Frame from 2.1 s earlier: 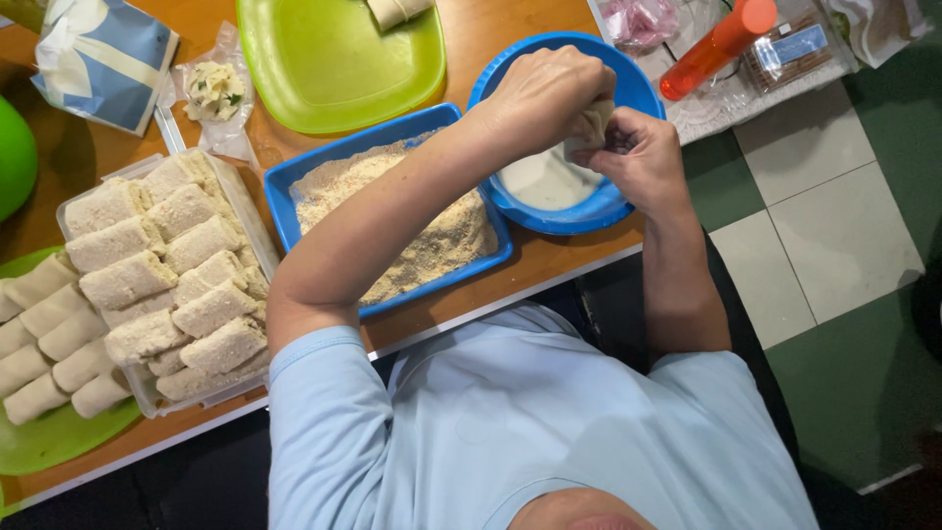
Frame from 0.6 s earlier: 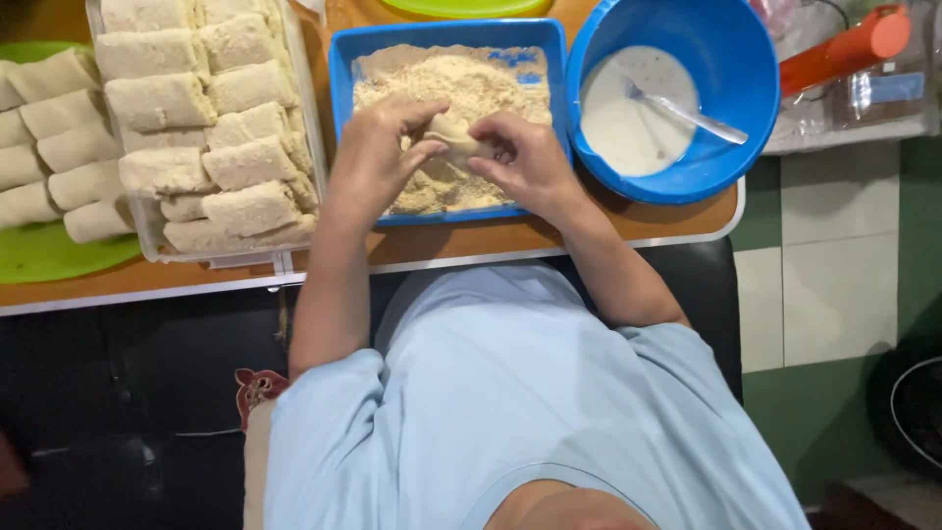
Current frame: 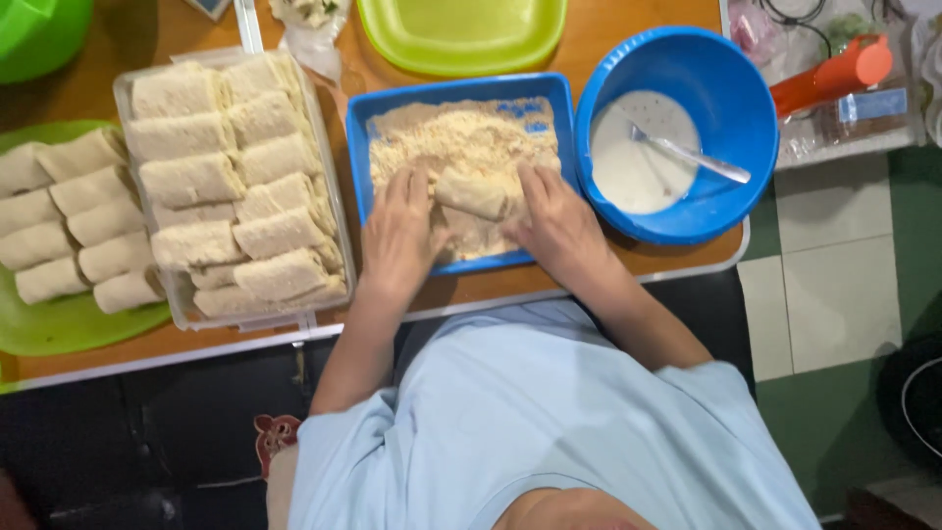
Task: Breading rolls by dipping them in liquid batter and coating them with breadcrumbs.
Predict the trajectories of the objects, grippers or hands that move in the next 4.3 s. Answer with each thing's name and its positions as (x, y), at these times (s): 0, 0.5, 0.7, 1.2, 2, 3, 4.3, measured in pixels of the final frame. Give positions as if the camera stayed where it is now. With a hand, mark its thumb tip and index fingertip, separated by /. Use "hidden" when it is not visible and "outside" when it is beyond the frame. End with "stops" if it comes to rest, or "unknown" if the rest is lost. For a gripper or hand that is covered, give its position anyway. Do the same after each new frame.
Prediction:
left hand: (457, 234)/(423, 163) (429, 219)/(425, 179) (431, 206)/(419, 176) (459, 211)/(455, 173) (452, 256)/(418, 207) (440, 229)/(451, 185) (456, 171)/(437, 116)
right hand: (510, 232)/(520, 164) (525, 191)/(514, 173) (522, 186)/(519, 164) (491, 214)/(479, 160) (494, 257)/(480, 222) (495, 221)/(474, 185) (463, 172)/(452, 154)

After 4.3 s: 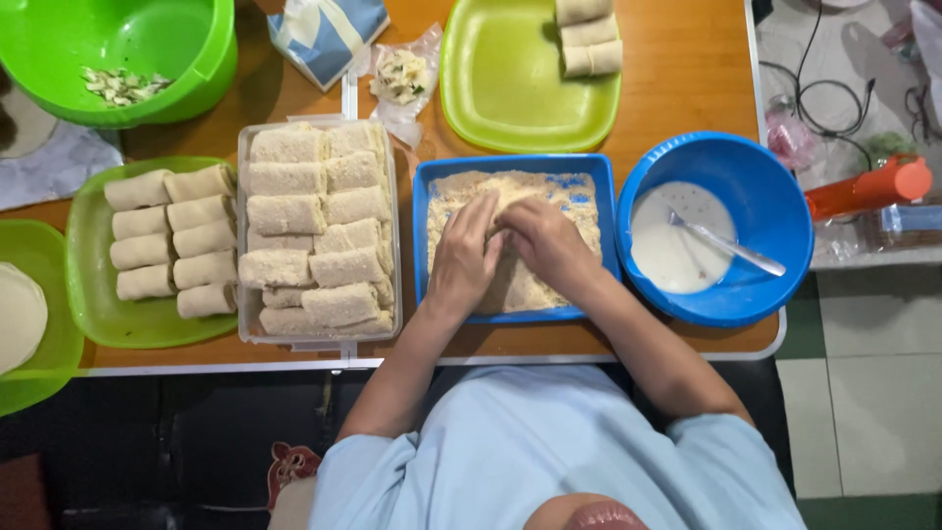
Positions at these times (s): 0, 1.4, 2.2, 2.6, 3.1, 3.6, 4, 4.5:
left hand: (501, 237)/(492, 191) (493, 257)/(490, 231) (481, 287)/(452, 257) (470, 269)/(460, 260) (489, 276)/(474, 227) (484, 294)/(461, 237) (471, 282)/(456, 255) (469, 270)/(470, 245)
right hand: (508, 239)/(500, 223) (528, 265)/(527, 247) (513, 313)/(508, 281) (509, 283)/(507, 274) (537, 265)/(534, 253) (545, 287)/(545, 237) (550, 297)/(546, 275) (512, 283)/(499, 264)

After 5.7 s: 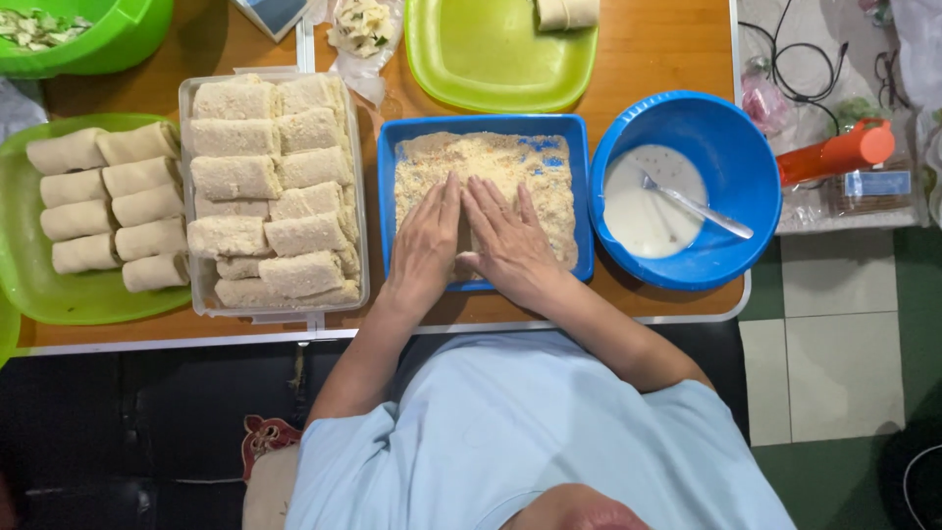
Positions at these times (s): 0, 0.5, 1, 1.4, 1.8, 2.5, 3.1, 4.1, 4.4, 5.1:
left hand: (441, 227)/(449, 172) (455, 253)/(436, 190) (429, 221)/(428, 207) (480, 224)/(451, 169) (483, 227)/(463, 175) (428, 216)/(428, 195) (442, 211)/(445, 187) (422, 201)/(430, 173) (445, 194)/(435, 149) (483, 234)/(478, 184)
right hand: (465, 263)/(467, 191) (509, 268)/(522, 188) (525, 226)/(527, 211) (487, 244)/(494, 176) (492, 241)/(494, 180) (502, 261)/(516, 212) (499, 224)/(489, 203) (497, 200)/(503, 169) (454, 186)/(457, 148) (507, 242)/(496, 189)

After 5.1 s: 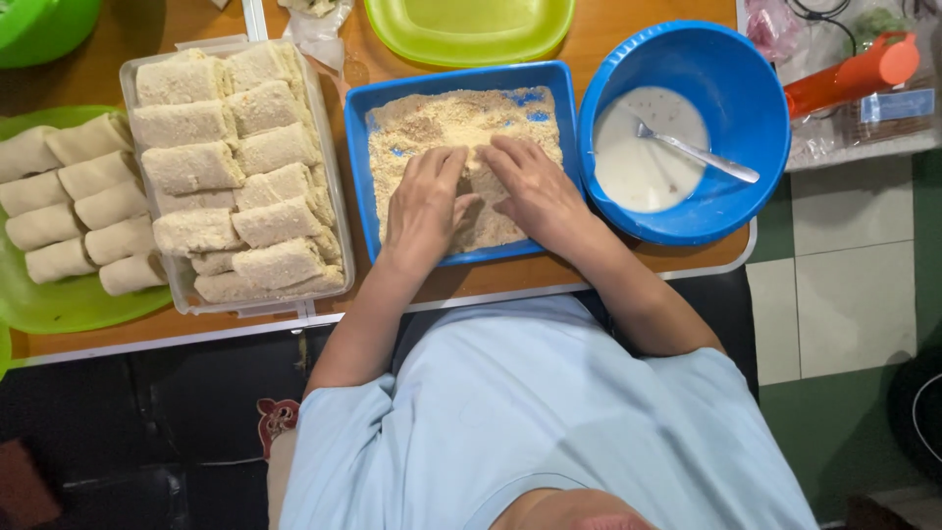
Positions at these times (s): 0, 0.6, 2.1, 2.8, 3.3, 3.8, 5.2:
pale wrapped roll: (473, 169) (477, 169) (462, 165) (444, 170) (455, 172) (465, 175) (464, 176)
left hand: (472, 202)/(462, 148) (465, 192)/(468, 159) (453, 188)/(451, 147) (443, 214)/(424, 129) (437, 199)/(423, 126) (462, 198)/(464, 150) (465, 205)/(452, 149)
right hand: (499, 209)/(482, 152) (507, 180)/(493, 161) (482, 188)/(473, 155) (453, 215)/(454, 155) (443, 172)/(439, 145) (488, 200)/(476, 178) (492, 219)/(476, 166)

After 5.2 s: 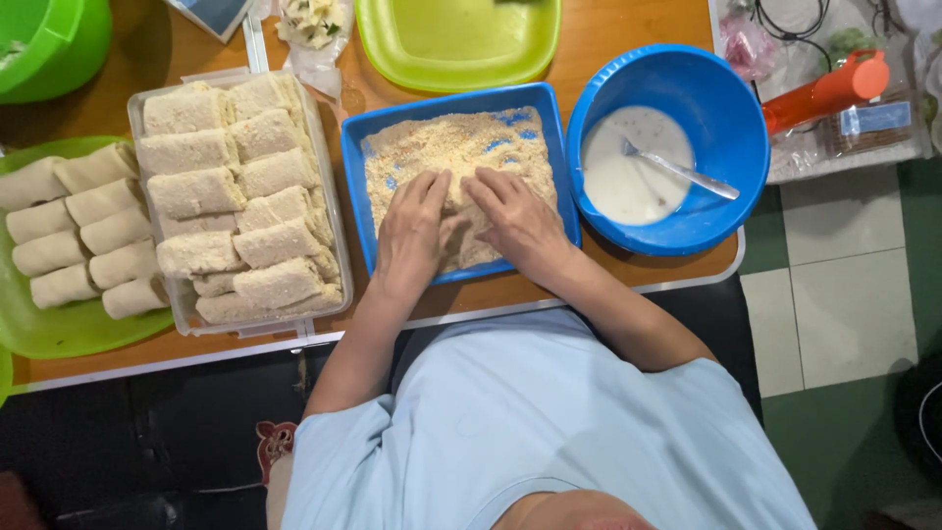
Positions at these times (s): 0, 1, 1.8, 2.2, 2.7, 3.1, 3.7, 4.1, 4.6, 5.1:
left hand: (459, 221)/(445, 169) (458, 213)/(446, 170) (453, 209)/(444, 189) (450, 222)/(421, 159) (449, 224)/(447, 173) (459, 213)/(450, 184) (457, 231)/(449, 198) (461, 256)/(444, 183) (443, 224)/(444, 183) (450, 250)/(439, 186)
right hand: (485, 235)/(468, 184) (478, 221)/(477, 180) (482, 224)/(481, 156) (457, 182)/(464, 149) (466, 218)/(458, 203) (484, 216)/(480, 202) (485, 234)/(474, 187) (513, 230)/(492, 195) (494, 224)/(482, 201) (490, 239)/(488, 201)

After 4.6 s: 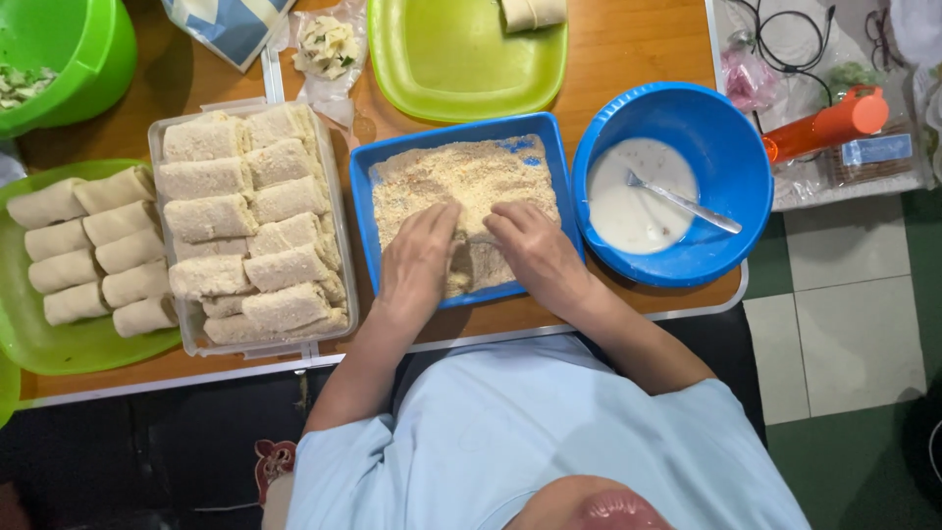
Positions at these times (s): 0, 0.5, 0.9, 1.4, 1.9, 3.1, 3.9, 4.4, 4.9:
pale wrapped roll: (473, 224) (472, 227) (480, 228) (469, 224) (470, 223) (472, 211) (473, 205) (449, 192) (434, 190)
left hand: (450, 242)/(453, 203) (457, 268)/(447, 206) (435, 262)/(435, 219) (442, 243)/(455, 208) (456, 241)/(459, 209) (448, 240)/(435, 208) (467, 221)/(462, 179) (467, 202)/(452, 171) (445, 190)/(421, 168)
right hand: (500, 244)/(489, 221) (496, 257)/(494, 221) (525, 243)/(519, 230) (485, 254)/(478, 230) (493, 241)/(478, 213) (500, 259)/(498, 255) (484, 230)/(484, 196) (470, 233)/(474, 185) (497, 232)/(494, 226)

